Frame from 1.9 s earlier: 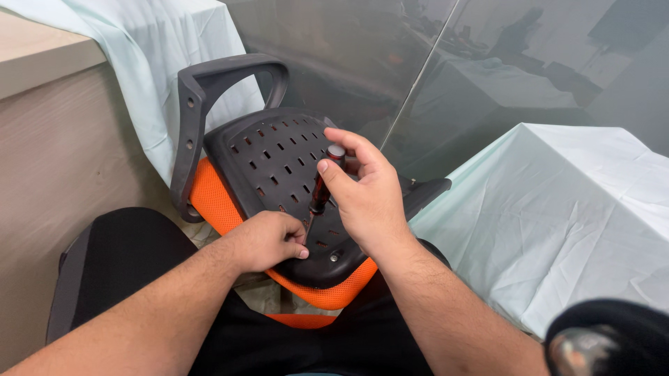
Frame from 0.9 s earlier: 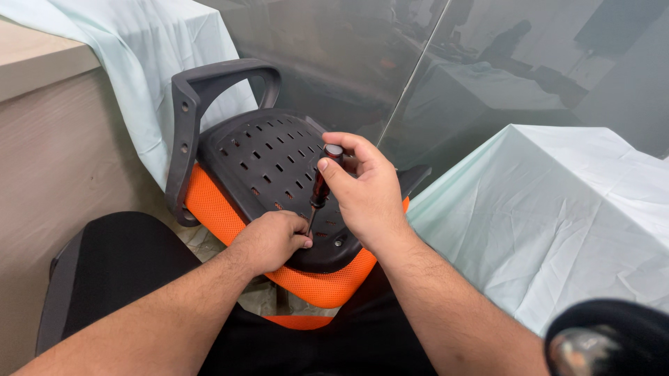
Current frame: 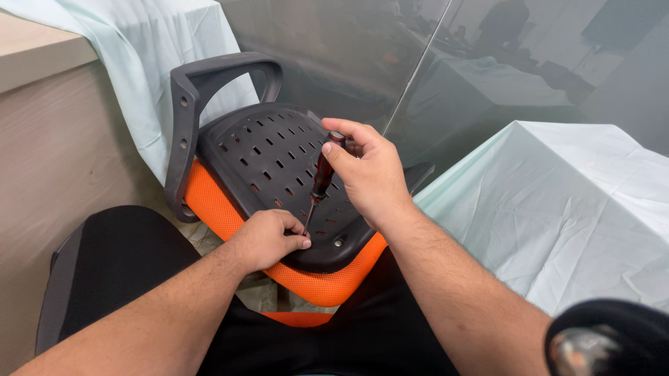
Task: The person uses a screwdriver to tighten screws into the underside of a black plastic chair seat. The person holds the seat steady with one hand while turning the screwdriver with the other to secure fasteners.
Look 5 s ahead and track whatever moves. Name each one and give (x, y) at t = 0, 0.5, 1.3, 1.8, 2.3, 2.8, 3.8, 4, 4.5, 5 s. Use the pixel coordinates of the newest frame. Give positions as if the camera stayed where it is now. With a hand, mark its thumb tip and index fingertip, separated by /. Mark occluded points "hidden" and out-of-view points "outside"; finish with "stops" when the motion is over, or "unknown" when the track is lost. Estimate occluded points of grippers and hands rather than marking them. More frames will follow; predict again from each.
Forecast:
red and black screwdriver: (323, 180) (323, 178) (323, 178) (324, 179) (314, 247) (304, 209) (363, 176) (374, 176) (364, 183) (361, 182)
left hand: (306, 244)/(302, 241) (307, 245)/(309, 242) (306, 248)/(301, 245) (308, 244)/(311, 241) (290, 244)/(307, 238) (304, 218)/(305, 227) (333, 238)/(334, 234) (334, 238)/(334, 234) (333, 243)/(335, 237) (345, 261)/(327, 234)
right hand: (327, 148)/(323, 124) (332, 145)/(324, 123) (334, 147)/(322, 125) (329, 151)/(323, 129) (317, 183)/(311, 179) (311, 209)/(305, 198) (372, 141)/(373, 129) (387, 138)/(389, 126) (372, 149)/(374, 135) (372, 146)/(376, 133)

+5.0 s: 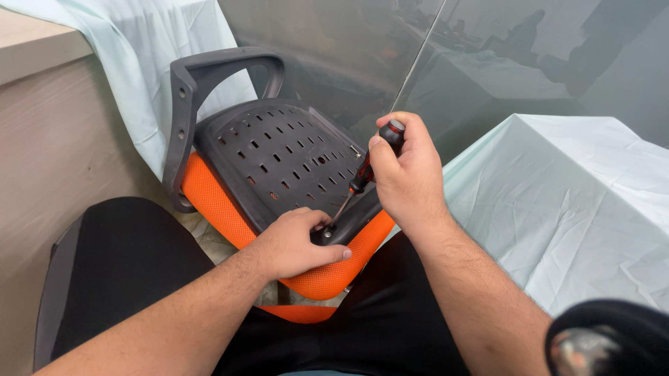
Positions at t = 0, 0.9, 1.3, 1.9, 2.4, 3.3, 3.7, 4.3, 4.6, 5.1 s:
red and black screwdriver: (364, 175) (365, 161) (363, 160) (363, 163) (359, 168) (369, 194) (382, 200) (398, 192) stops
black and orange chair seat with armrests: (286, 174) (302, 171) (307, 169) (308, 169) (307, 163) (311, 175) (309, 168) stops
left hand: (347, 256)/(329, 229) (312, 194)/(303, 185) (299, 183)/(303, 157) (283, 174)/(303, 162) (322, 190)/(329, 176) (297, 194)/(309, 194) (329, 226)/(315, 224) (340, 228)/(349, 213) (334, 231)/(340, 225) (340, 221)/(346, 217)
right hand: (375, 139)/(378, 126) (371, 158)/(375, 139) (367, 166)/(372, 146) (368, 169)/(375, 151) (363, 172)/(371, 159) (381, 180)/(393, 165) (398, 190)/(403, 177) (406, 183)/(411, 173) (400, 188)/(406, 178) (397, 188)/(403, 176)

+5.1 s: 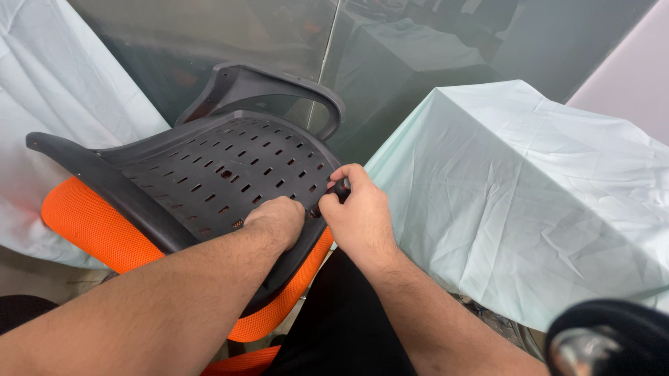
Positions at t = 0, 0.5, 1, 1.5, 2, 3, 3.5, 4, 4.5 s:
red and black screwdriver: (330, 197) (325, 198) (290, 202) (288, 204) (303, 194) (316, 195) (301, 192) (304, 192) (280, 204)
black and orange chair seat with armrests: (219, 188) (219, 188) (246, 196) (242, 193) (221, 195) (220, 198) (239, 197) (218, 201) (213, 202)
small silver screw: hidden hidden hidden (248, 174) (288, 176) (305, 180) (285, 193) (267, 205) hidden
left hand: (278, 236)/(286, 229) (283, 219)/(285, 214) (242, 181)/(246, 178) (243, 165)/(244, 170) (280, 168)/(281, 169) (299, 170)/(301, 173) (223, 197)/(230, 188) (260, 204)/(263, 206) (242, 265)/(243, 268)
right hand: (329, 195)/(334, 180) (322, 194)/(328, 176) (297, 195)/(307, 181) (287, 203)/(297, 186) (293, 200)/(303, 177) (308, 200)/(316, 178) (299, 204)/(302, 177) (302, 201)/(301, 178) (277, 215)/(278, 190)

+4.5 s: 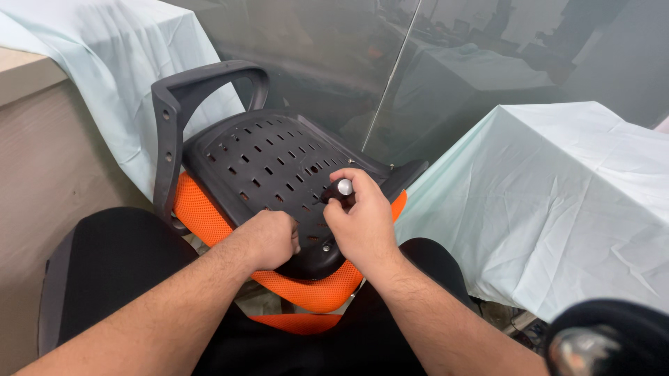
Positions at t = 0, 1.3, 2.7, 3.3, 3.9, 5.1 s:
red and black screwdriver: (333, 192) (337, 199) (335, 199) (324, 181) (319, 181) (318, 181)
left hand: (293, 247)/(293, 250) (303, 249)/(301, 249) (297, 246)/(302, 242) (303, 243)/(292, 243) (302, 246)/(291, 244) (301, 245)/(300, 237)
right hand: (330, 201)/(333, 179) (340, 197)/(343, 179) (342, 192)/(345, 174) (332, 157)/(337, 145) (324, 154)/(329, 142) (319, 149)/(330, 137)

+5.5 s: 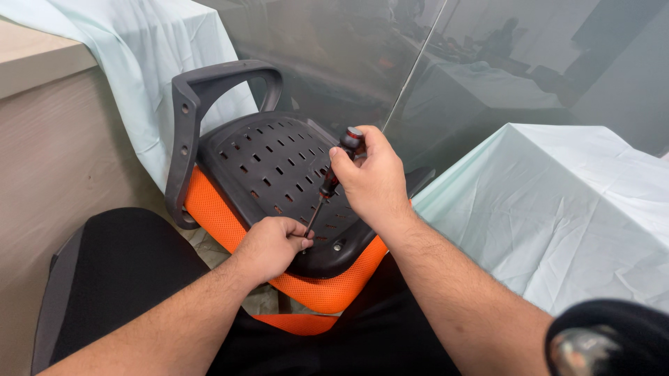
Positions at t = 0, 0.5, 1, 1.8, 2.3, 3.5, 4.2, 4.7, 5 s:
left hand: (311, 242)/(309, 237) (305, 241)/(305, 239) (306, 240)/(304, 239) (312, 238)/(310, 237) (318, 246)/(310, 242) (334, 187)/(340, 182) (326, 189)/(336, 182) (332, 199)/(327, 191) (330, 201)/(327, 196)
right hand: (334, 149)/(346, 139) (327, 150)/(343, 139) (325, 152)/(340, 127) (322, 158)/(319, 116) (326, 159)/(323, 121) (343, 153)/(341, 125) (341, 152)/(337, 131) (339, 147)/(330, 127) (338, 153)/(333, 130)

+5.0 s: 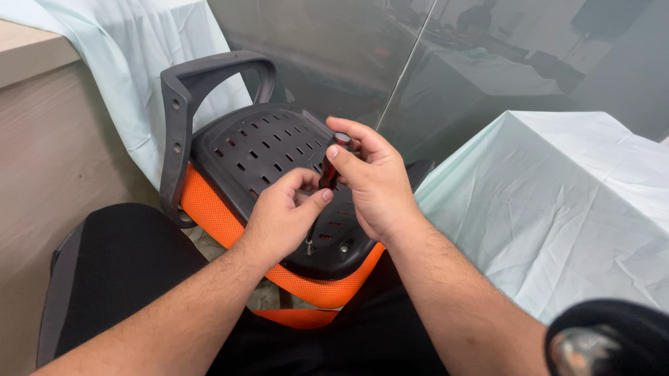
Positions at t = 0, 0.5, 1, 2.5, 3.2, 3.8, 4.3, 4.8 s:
left hand: (327, 196)/(324, 191) (323, 196)/(329, 192) (311, 249)/(297, 257) (323, 244)/(317, 234) (328, 201)/(319, 182) (321, 199)/(323, 193) (325, 207)/(319, 200) (322, 202)/(323, 193)

